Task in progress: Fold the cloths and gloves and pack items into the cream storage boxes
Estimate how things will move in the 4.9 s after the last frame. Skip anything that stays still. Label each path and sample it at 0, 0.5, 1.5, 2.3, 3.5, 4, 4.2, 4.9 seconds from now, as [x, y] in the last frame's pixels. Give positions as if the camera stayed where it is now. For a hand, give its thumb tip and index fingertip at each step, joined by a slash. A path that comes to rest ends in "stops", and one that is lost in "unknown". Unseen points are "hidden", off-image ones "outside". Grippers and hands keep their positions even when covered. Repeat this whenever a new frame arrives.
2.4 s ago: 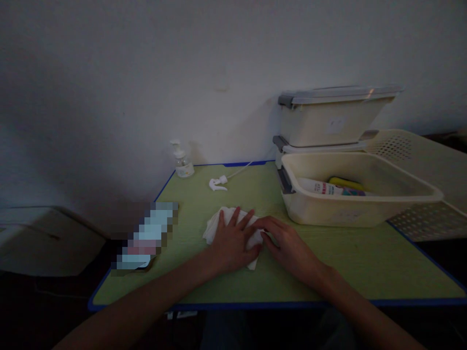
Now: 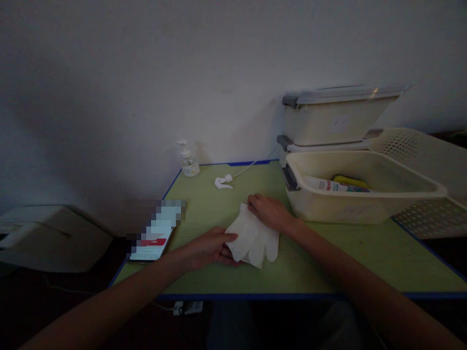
left hand: [242, 235]/[242, 238] [242, 239]/[229, 256] [273, 242]/[272, 217] [275, 242]/[278, 219] [260, 225]/[263, 228] [257, 231]/[262, 234] [257, 231]/[261, 235] [257, 229]/[263, 217]
right hand: [250, 207]/[250, 206] [250, 207]/[251, 206] [263, 197]/[257, 197] [281, 239]/[278, 244] [271, 229]/[265, 223] [272, 231]/[269, 230] stops

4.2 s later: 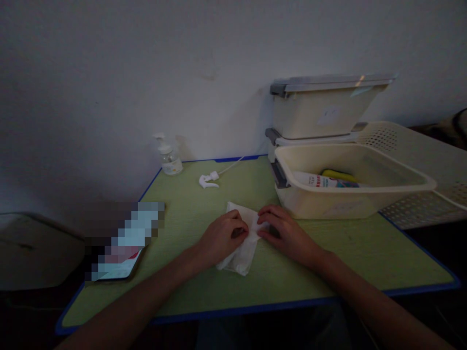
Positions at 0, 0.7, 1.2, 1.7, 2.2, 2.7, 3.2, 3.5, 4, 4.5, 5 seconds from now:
white disposable gloves: [240, 240] [239, 243] [239, 243] [236, 240] [236, 240] [236, 237] [238, 236] [240, 245] [243, 235] [245, 233] [245, 232]
left hand: [244, 232]/[248, 236] [244, 231]/[250, 217] [244, 224]/[248, 228] [244, 226]/[245, 207] [245, 227]/[246, 206] [243, 225]/[243, 200] [231, 217]/[235, 212] [227, 228]/[230, 228] [222, 255]/[230, 253] [229, 261]/[237, 250] [233, 262]/[237, 255]
right hand: [261, 231]/[257, 227] [259, 231]/[256, 228] [260, 231]/[256, 235] [258, 233]/[254, 237] [251, 229]/[249, 217] [253, 235]/[245, 204] [257, 225]/[248, 221] [254, 235]/[251, 239] [258, 224]/[257, 218] [260, 222]/[258, 209] [260, 223]/[258, 210]

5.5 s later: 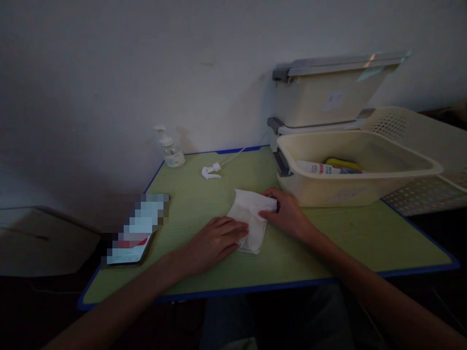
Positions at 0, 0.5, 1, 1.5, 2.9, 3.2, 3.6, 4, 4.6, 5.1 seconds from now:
white disposable gloves: [250, 220] [242, 224] [242, 229] [239, 233] [252, 241] [254, 241] [251, 241] [247, 241] [242, 241] [240, 240]
left hand: [239, 242]/[249, 234] [238, 243]/[249, 236] [231, 245]/[243, 237] [230, 281]/[237, 250] [256, 241]/[260, 216] [254, 246]/[261, 216] [251, 243]/[261, 214] [253, 243]/[262, 214] [238, 253]/[247, 224] [236, 237]/[249, 222]
right hand: [262, 211]/[261, 199] [264, 223]/[249, 218] [256, 233]/[249, 235] [256, 237]/[239, 230] [275, 258]/[253, 248] [291, 259]/[263, 251] [241, 281]/[236, 220] [239, 274]/[237, 220] [249, 281]/[242, 224] [246, 253]/[240, 224]

